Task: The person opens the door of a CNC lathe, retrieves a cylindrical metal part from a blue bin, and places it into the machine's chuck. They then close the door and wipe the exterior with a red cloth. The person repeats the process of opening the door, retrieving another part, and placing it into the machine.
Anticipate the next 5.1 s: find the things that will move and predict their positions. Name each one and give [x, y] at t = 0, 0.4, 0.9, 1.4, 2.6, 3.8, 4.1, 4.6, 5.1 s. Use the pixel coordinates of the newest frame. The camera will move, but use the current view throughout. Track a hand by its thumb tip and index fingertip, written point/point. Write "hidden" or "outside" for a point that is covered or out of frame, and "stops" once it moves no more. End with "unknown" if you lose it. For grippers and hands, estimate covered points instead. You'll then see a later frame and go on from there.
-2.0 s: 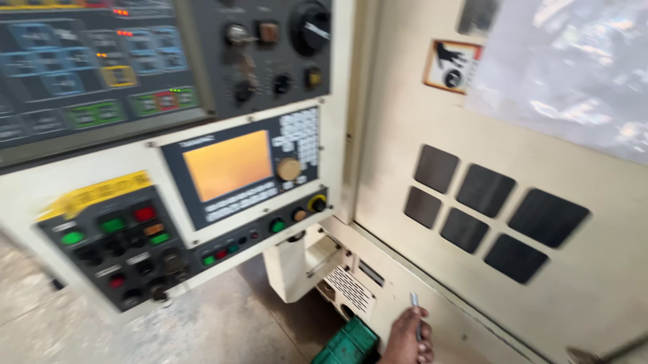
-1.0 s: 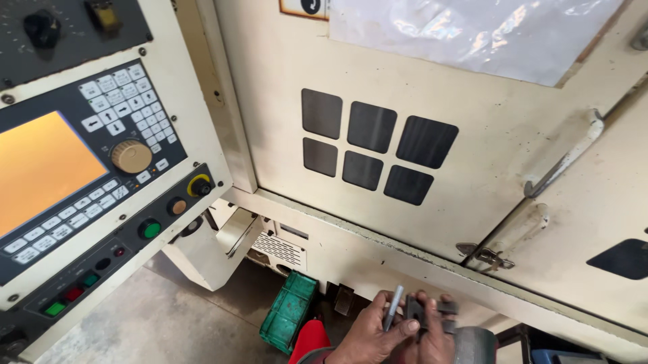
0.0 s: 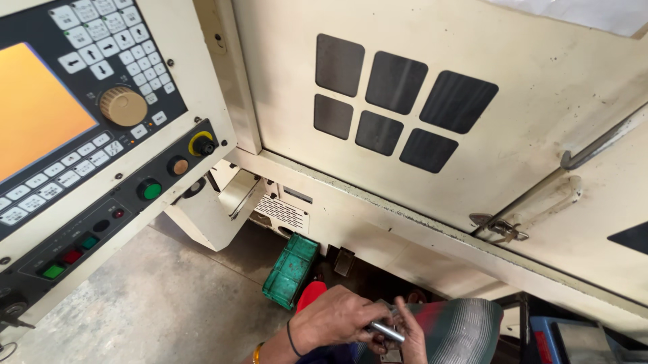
machined steel rod: [383, 330] [376, 332] [321, 277] [401, 308] [412, 338] [409, 360] [405, 359] [365, 286] [401, 312]
square gauge plate with hole: [390, 315] [381, 303] [414, 313] [413, 318] [416, 331] [437, 330] [432, 342] [416, 351] outside
U-shaped metal snap gauge: [397, 339] [395, 348] [407, 342] [409, 350] [425, 351] [452, 320] [459, 342] [419, 302] [430, 335]
left hand: [378, 330]/[383, 315] [365, 317]/[374, 317] [330, 279]/[330, 264] [384, 315]/[393, 297] [388, 333]/[401, 321] [400, 363]/[410, 347] [397, 355]/[402, 344] [392, 305]/[380, 306] [403, 327]/[397, 307]
right hand: [404, 299]/[387, 314] [389, 303]/[379, 309] [411, 311]/[402, 311] [417, 312]/[401, 314] [423, 324]/[406, 335] [457, 314]/[433, 324] [466, 333]/[447, 333] [416, 318]/[405, 313] [435, 326]/[414, 330]

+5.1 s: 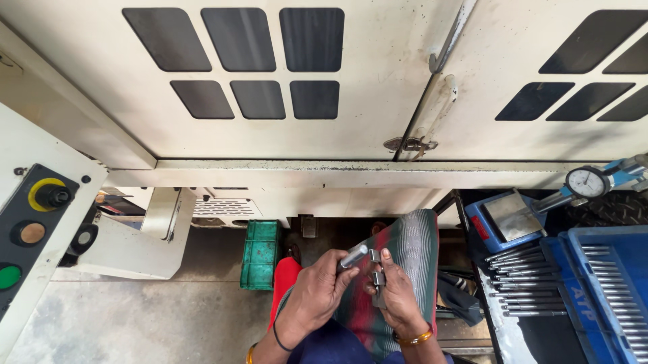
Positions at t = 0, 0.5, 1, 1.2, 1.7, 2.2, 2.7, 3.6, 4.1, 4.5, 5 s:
machined steel rod: [350, 259] [371, 271] [383, 295] [394, 313] [412, 331] [421, 279] [464, 265] [532, 218] [525, 225] [529, 221] [532, 218]
square gauge plate with hole: [379, 297] [379, 300] hidden hidden hidden hidden outside stops
U-shaped metal snap gauge: [377, 269] [373, 274] [381, 298] [393, 316] [449, 338] [534, 336] [531, 341] stops
left hand: [356, 271]/[346, 255] [361, 283]/[355, 271] [372, 309]/[365, 298] [386, 325]/[390, 305] [429, 342]/[406, 343] [427, 289]/[420, 302] [469, 263]/[458, 225] [471, 37]/[450, 48] stops
right hand: [388, 251]/[373, 263] [385, 258]/[367, 265] [391, 284]/[375, 292] [401, 299]/[387, 310] [460, 327]/[444, 335] [513, 323]/[537, 329] [448, 272]/[450, 261] [509, 225]/[519, 221] [504, 227]/[513, 226] [509, 224]/[518, 224] [516, 220]/[525, 222]

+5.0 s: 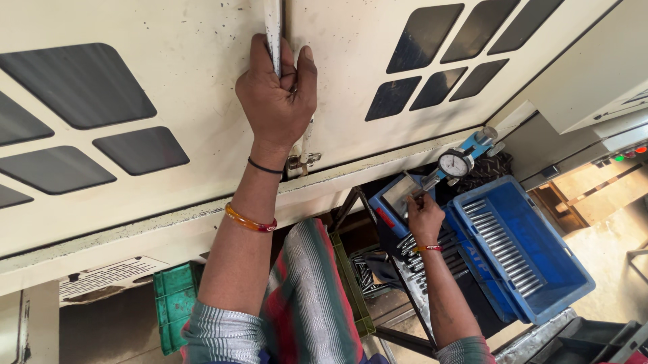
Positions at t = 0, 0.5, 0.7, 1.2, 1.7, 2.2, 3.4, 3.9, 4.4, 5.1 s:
machined steel rod: [421, 192] [421, 193] [421, 192] [421, 193] [474, 251] [449, 288] [481, 258] [494, 224] [469, 215] [467, 211]
left hand: [307, 46]/[288, 63] [306, 48]/[289, 65] [305, 48]/[288, 65] [301, 47]/[286, 64] [286, 56]/[273, 56] [286, 58]/[272, 51] [290, 51]/[272, 63] [278, 56]/[260, 68] [273, 51]/[255, 61] [269, 46]/[252, 67]
right hand: [410, 197]/[417, 197] [410, 196]/[417, 197] [410, 196]/[418, 198] [407, 193]/[421, 187] [466, 257]/[463, 260] [451, 296]/[452, 288] [504, 254]/[499, 252] [508, 208]/[504, 206] [471, 202]/[468, 204] [476, 196]/[478, 193]

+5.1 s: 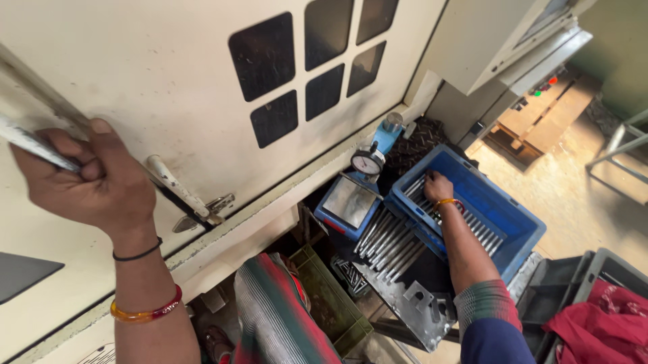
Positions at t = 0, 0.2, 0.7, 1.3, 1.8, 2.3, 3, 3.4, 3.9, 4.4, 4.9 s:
steel rod blank: hidden hidden hidden hidden hidden [398, 227] [376, 236] [238, 176] [230, 180] stops
left hand: [95, 119]/[82, 149] [94, 118]/[85, 148] [109, 117]/[91, 136] [124, 112]/[113, 139] [130, 108]/[118, 136] [133, 107]/[120, 132] [134, 105]/[122, 126] [149, 104]/[134, 114] [158, 112]/[143, 111] [176, 112]/[120, 90] [172, 114]/[119, 93]
right hand: [422, 169]/[424, 165] [424, 169]/[427, 163] [412, 178]/[415, 175] [399, 215]/[409, 221] [389, 209]/[402, 221] [403, 209]/[402, 222] [376, 209]/[373, 213] [214, 159]/[212, 135] [210, 167]/[215, 177] [213, 172]/[217, 180] [214, 172]/[217, 176]

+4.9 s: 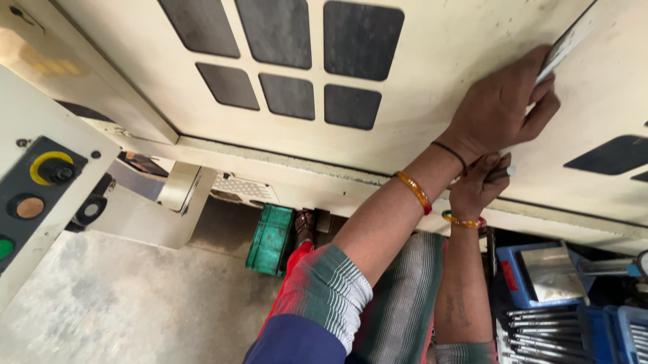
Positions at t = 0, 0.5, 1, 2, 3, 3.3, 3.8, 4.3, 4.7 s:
right hand: [494, 155]/[483, 159] [497, 153]/[481, 159] [497, 150]/[481, 152] [499, 146]/[482, 152] stops

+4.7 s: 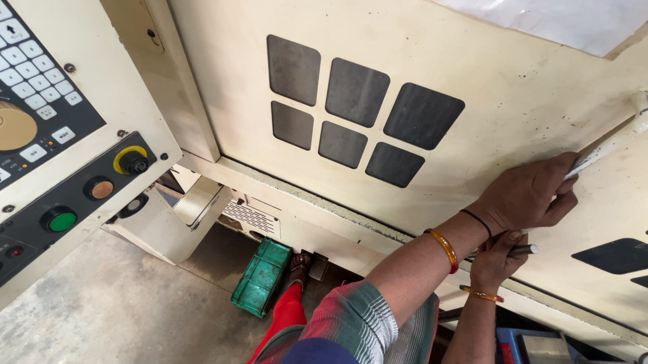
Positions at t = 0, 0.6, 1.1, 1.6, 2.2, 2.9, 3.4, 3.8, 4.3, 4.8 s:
left hand: [571, 190]/[577, 157] [571, 192]/[577, 157] [576, 198]/[574, 175] [572, 201]/[573, 172] [567, 191]/[570, 167] [563, 190]/[570, 157] [562, 190]/[570, 161] [563, 191]/[570, 160] [564, 190]/[568, 167] [564, 191]/[572, 160]

